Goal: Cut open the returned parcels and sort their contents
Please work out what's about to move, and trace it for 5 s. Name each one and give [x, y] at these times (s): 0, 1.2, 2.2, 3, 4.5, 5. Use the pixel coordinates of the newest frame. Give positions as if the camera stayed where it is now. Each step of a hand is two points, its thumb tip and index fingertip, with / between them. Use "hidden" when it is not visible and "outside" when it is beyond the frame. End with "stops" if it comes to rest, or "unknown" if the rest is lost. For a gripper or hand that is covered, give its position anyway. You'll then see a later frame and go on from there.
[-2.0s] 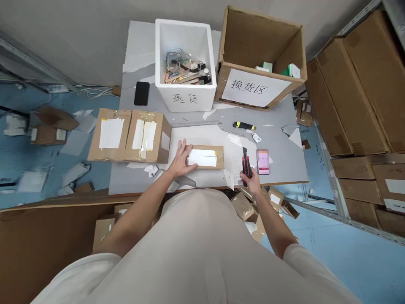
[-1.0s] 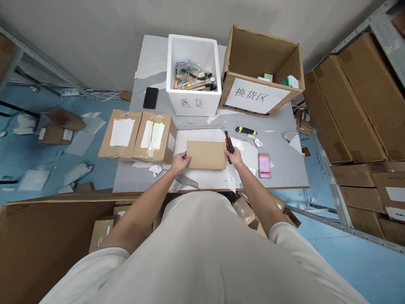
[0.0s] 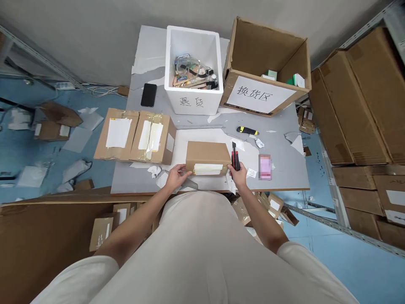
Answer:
small cardboard parcel: [208, 158] [208, 159] [211, 161] [216, 160] [208, 153] [208, 153]
red and black utility knife: [235, 158] [207, 159] [248, 172] [242, 167] hidden [229, 142]
left hand: [191, 172]/[187, 166] [196, 172]/[203, 168] [201, 171]/[204, 166] [208, 173]/[211, 147] [196, 168]/[195, 168] [198, 158]/[190, 149]
right hand: [228, 165]/[232, 166] [216, 162]/[199, 158] [258, 179]/[251, 170] [245, 174]/[244, 165] unknown

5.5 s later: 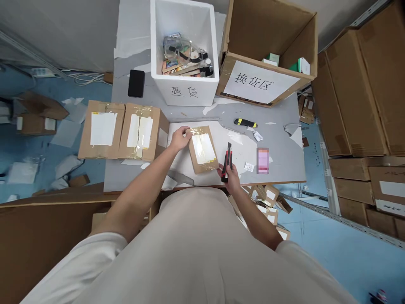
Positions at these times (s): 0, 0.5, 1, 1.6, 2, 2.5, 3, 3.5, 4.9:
red and black utility knife: [227, 162] [233, 138] [235, 158] [239, 165] [243, 171] [242, 161] [238, 161] [237, 170] [237, 170]
left hand: [190, 134]/[190, 130] [191, 159]/[193, 143] [201, 166]/[197, 140] [201, 165]/[197, 141] [202, 166]/[197, 140] [200, 165]/[196, 143] [195, 165]/[190, 147] [192, 166]/[190, 152] [200, 156]/[197, 156]
right hand: [228, 164]/[228, 164] [232, 143]/[232, 141] [237, 163]/[237, 153] [241, 174]/[237, 164] [247, 177]/[244, 167] [242, 167]/[244, 157] [235, 171]/[238, 161] [215, 153]/[214, 139] [215, 156]/[215, 157]

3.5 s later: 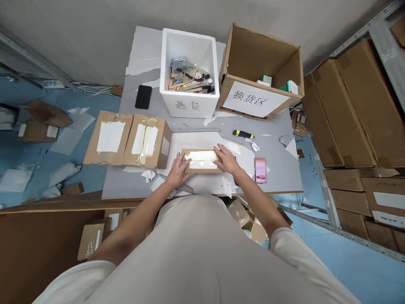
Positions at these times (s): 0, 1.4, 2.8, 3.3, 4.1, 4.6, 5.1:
white wrapping sheet: hidden [204, 160] [199, 164] [198, 168] [199, 157] [198, 154] [158, 177]
green and white product box: hidden [203, 156] [203, 156] [201, 158] [207, 167] [207, 167] [200, 166]
left hand: [193, 173]/[191, 160] [201, 164]/[198, 164] [191, 164]/[194, 165] [190, 159]/[196, 157] [194, 158]/[195, 155] [200, 162]/[193, 154] [160, 180]/[151, 173]
right hand: [215, 161]/[215, 148] [215, 164]/[215, 165] unknown

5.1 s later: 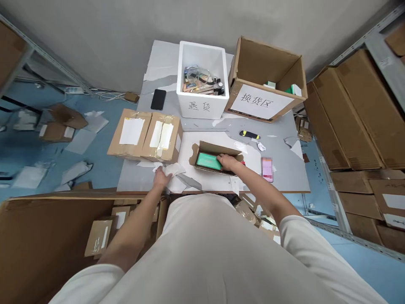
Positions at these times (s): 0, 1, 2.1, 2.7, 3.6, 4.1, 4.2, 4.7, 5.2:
small cardboard parcel: [216, 158] [206, 142] [210, 138] stops
green and white product box: [210, 161] [226, 134] [212, 173] [211, 174] [214, 177] [214, 179] stops
left hand: [173, 174]/[164, 167] [199, 157]/[201, 159] [212, 182]/[210, 165] [213, 183]/[208, 167] [209, 180]/[209, 165] [208, 182]/[209, 166] [208, 182]/[209, 166] [211, 182]/[211, 167] [211, 183]/[215, 167]
right hand: [221, 170]/[217, 162] [230, 147]/[234, 128] [214, 180]/[211, 169] [216, 179]/[212, 166] [218, 176]/[218, 176] [214, 175]/[213, 175] [213, 174]/[212, 174] [218, 177]/[212, 175] [224, 181]/[218, 177]

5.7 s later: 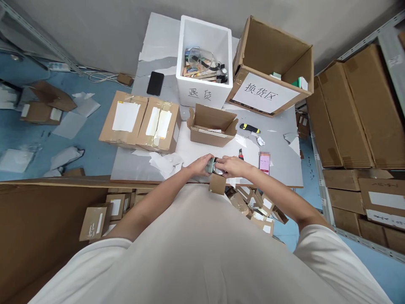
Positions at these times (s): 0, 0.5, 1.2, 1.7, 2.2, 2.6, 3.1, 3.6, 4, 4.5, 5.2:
green and white product box: [216, 171] [216, 174] [216, 172] [230, 185] [230, 185] [230, 185] [230, 185] [230, 185] [230, 185] [230, 185] [215, 173]
light blue bottle: [218, 166] [215, 171] [220, 166] [234, 140] [225, 144] [225, 146] [226, 143] [230, 141] [228, 141] [242, 142] [217, 163]
left hand: [210, 175]/[215, 162] [208, 178]/[212, 165] [211, 178]/[211, 162] [207, 177]/[202, 148] [206, 165]/[216, 156] [211, 170]/[214, 160] [205, 165]/[214, 161] [214, 169]/[210, 159] [206, 158]/[222, 162] [205, 174]/[202, 152] [212, 175]/[211, 159]
right hand: [223, 174]/[218, 170] [218, 174]/[212, 170] [229, 173]/[221, 164] [253, 129]/[251, 110] [250, 110]/[232, 109] [242, 112]/[231, 116] [247, 121]/[239, 111] [252, 122]/[243, 106] [251, 119]/[243, 109] [263, 136]/[263, 121] [215, 170]/[217, 163]

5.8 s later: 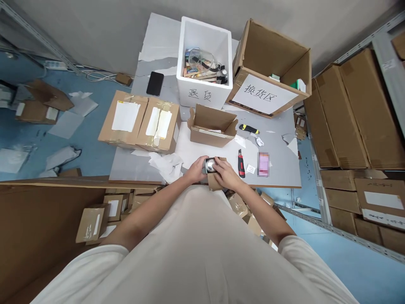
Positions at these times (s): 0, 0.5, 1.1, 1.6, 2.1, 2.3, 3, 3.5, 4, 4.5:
white wrapping sheet: [166, 165] [166, 165] [166, 165] [166, 165] [166, 165] [166, 165] [166, 165] [166, 168] [169, 172] [185, 161]
green and white product box: [213, 170] [216, 172] [217, 170] [220, 163] [213, 161] [250, 131] [251, 64] [247, 65] stops
left hand: [211, 175]/[211, 159] [211, 176]/[214, 161] [210, 175]/[210, 156] [211, 168]/[208, 155] [205, 167]/[201, 151] [198, 162]/[196, 156] [188, 170]/[188, 167] [186, 153]/[183, 149] [170, 167]/[164, 159] [179, 160]/[179, 150]
right hand: [216, 174]/[211, 166] [222, 169]/[217, 170] [224, 189]/[219, 171] [222, 166]/[224, 152] [209, 172]/[205, 156] [246, 140]/[245, 115] [249, 57]/[261, 54] [255, 59]/[257, 61] [235, 142]/[242, 135] [225, 148]/[232, 137]

